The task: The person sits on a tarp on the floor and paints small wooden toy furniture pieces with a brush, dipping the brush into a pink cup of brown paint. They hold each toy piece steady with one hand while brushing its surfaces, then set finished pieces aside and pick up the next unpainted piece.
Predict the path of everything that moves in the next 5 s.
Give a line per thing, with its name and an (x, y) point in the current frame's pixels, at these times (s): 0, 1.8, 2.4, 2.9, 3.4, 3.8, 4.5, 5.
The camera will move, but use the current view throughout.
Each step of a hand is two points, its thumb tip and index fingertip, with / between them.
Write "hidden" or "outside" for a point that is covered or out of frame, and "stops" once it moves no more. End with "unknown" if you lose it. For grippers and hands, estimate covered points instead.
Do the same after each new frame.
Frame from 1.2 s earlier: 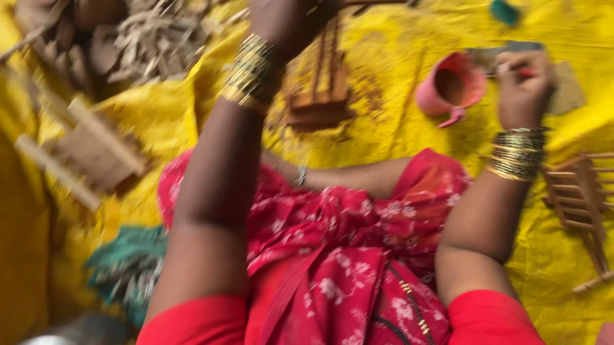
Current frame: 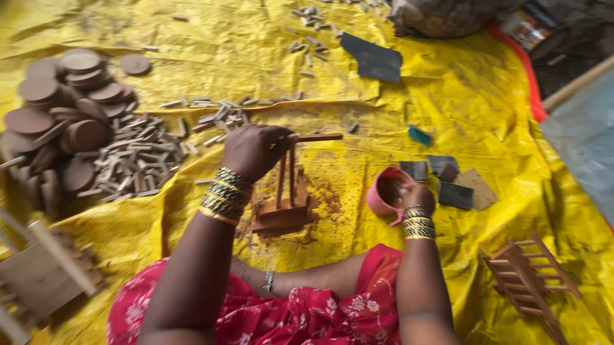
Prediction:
brown wooden toy cart: (282, 196) hidden (281, 200) (282, 206) (283, 205) (281, 207) stops
red-handled paintbrush: (403, 191) (454, 203) (413, 187) (318, 197) (318, 198) (311, 210) (309, 211) (311, 207)
right hand: (399, 186)/(400, 184) (456, 201)/(462, 200) (425, 188)/(429, 187) (331, 196)/(332, 189) (328, 198)/(329, 191) (318, 214)/(320, 210) (314, 213)/(316, 211) (319, 210)/(324, 208)

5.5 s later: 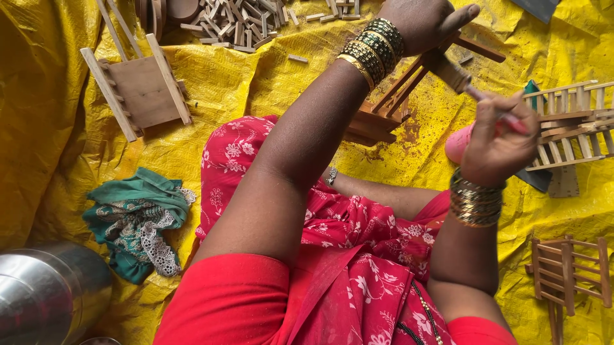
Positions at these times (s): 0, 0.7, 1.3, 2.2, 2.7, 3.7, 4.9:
red-handled paintbrush: (473, 92) (459, 102) (432, 115) (495, 85) (499, 80) (419, 133) (367, 112)
left hand: (475, 13)/(443, 37) (478, 12)/(450, 28) (471, 17)/(455, 24) (468, 20)/(429, 45) (465, 21)/(429, 44) (447, 24)/(422, 30) (442, 23)/(413, 34)
right hand: (485, 105)/(498, 103) (478, 108)/(491, 106) (444, 115)/(454, 114) (501, 105)/(517, 105) (504, 98)/(520, 97) (426, 134)/(433, 135) (365, 128)/(362, 123)

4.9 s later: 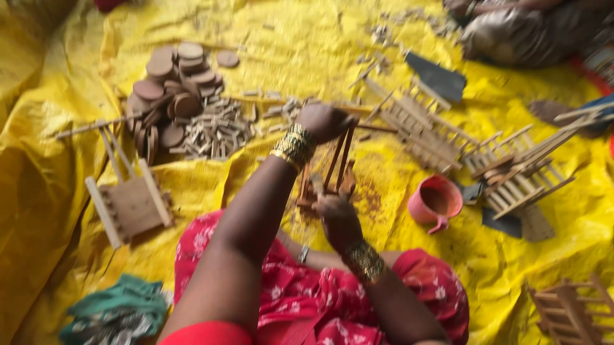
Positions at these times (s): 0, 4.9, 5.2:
red-handled paintbrush: (321, 194) (342, 176) (348, 188)
right hand: (323, 207)/(319, 203) (361, 165)/(362, 163) (354, 168)/(359, 165)

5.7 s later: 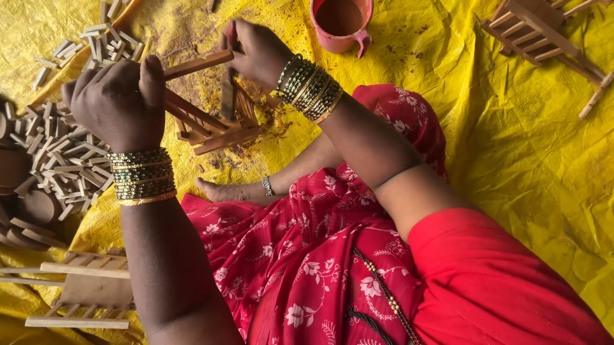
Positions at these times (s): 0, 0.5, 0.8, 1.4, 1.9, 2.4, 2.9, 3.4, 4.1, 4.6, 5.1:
brown wooden toy cart: (213, 120) (215, 120) (212, 122) (213, 123) (210, 116) (222, 102) (223, 96) (224, 96) hidden hidden hidden
red-handled paintbrush: (228, 77) (231, 84) (203, 86) (213, 86) (271, 57) (266, 73) (270, 72) (266, 73) (263, 69) (259, 84) (309, 46)
left hand: (145, 63)/(141, 96) (146, 65)/(143, 90) (146, 60)/(143, 85) (150, 58)/(144, 86) (171, 19)/(164, 48) outside/(173, 34) outside/(170, 9) outside/(171, 11) unknown
right hand: (218, 57)/(224, 48) (226, 68)/(231, 61) (201, 70)/(203, 63) (216, 70)/(219, 60) (283, 41)/(287, 36) (273, 61)/(279, 54) (277, 61)/(281, 53) (274, 64)/(278, 56) (274, 59)/(282, 50) (268, 81)/(273, 73) (327, 28)/(333, 21)

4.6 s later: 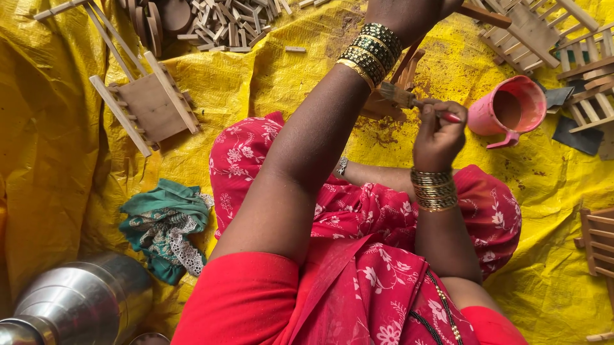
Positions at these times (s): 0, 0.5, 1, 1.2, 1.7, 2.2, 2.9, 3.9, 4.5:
brown wooden toy cart: hidden hidden (335, 87) (340, 87) (360, 51) (400, 62) (395, 86) (390, 91) (385, 85)
red-handled paintbrush: (420, 103) (465, 113) (456, 111) (455, 110) (458, 108) (482, 106) (443, 104) (374, 98) (384, 80)
right hand: (428, 108)/(438, 107) (492, 115)/(500, 115) (477, 114)/(485, 115) (477, 113)/(483, 114) (480, 115)/(485, 116) (502, 125)/(505, 125) (476, 111)/(485, 110) (379, 99)/(386, 97) (385, 74)/(392, 72)

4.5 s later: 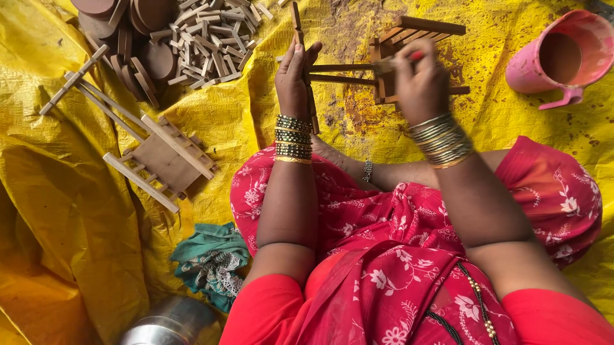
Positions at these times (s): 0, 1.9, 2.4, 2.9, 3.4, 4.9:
brown wooden toy cart: (398, 59) (389, 57) (358, 65) (405, 69) (396, 28) outside
red-handled paintbrush: (395, 62) outside outside (495, 94) (471, 90) outside
left hand: (297, 50)/(301, 36) (323, 35)/(323, 29) (301, 29)/(312, 25) (308, 72)/(305, 73) (269, 46)/(271, 43) outside/(613, 123)
right hand: (395, 55)/(403, 50) outside outside (532, 115)/(526, 108) (498, 110)/(491, 105) outside

